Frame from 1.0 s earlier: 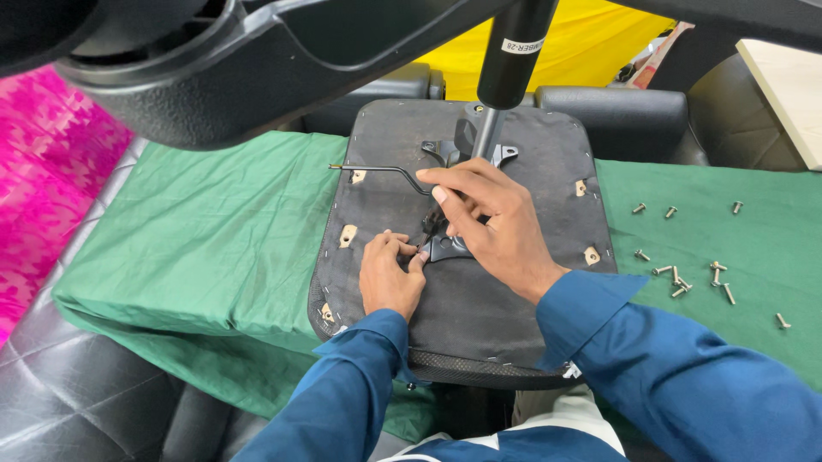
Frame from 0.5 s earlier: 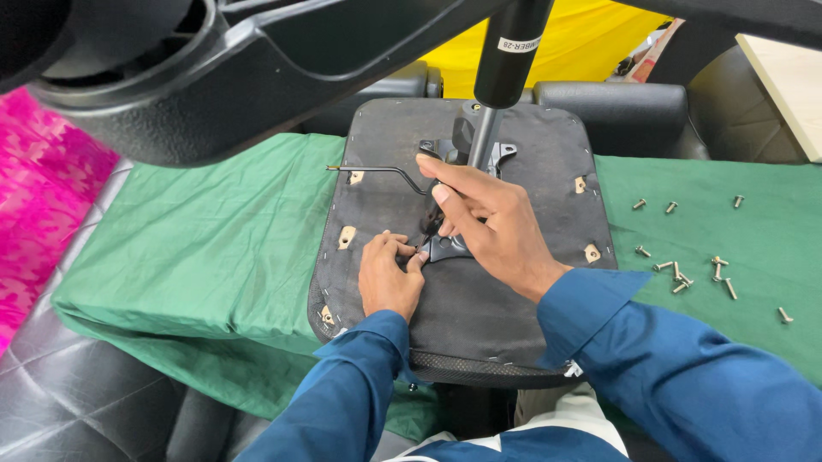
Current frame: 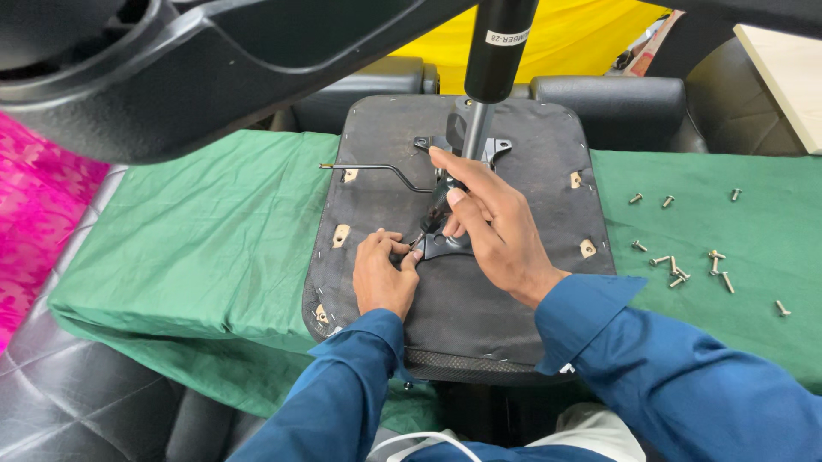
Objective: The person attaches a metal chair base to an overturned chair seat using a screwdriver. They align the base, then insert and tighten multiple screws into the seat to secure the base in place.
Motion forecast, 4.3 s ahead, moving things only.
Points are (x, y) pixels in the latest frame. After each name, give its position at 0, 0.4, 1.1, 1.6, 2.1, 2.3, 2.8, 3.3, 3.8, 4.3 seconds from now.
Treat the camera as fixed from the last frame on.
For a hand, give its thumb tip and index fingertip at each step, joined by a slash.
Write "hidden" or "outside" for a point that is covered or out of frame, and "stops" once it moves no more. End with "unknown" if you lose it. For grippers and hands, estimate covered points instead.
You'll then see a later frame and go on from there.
black-handled screwdriver: (435, 214) (439, 215) (427, 217) (428, 219) (424, 214) (428, 214) (429, 217) (421, 205) (433, 205) (434, 210)
right hand: (450, 193)/(432, 153) (438, 193)/(429, 171) (421, 198)/(412, 174) (423, 196)/(416, 172) (426, 194)/(414, 168) (424, 190)/(418, 168) (434, 199)/(422, 170) (426, 192)/(410, 155) (447, 185)/(426, 141) (438, 184)/(422, 155)

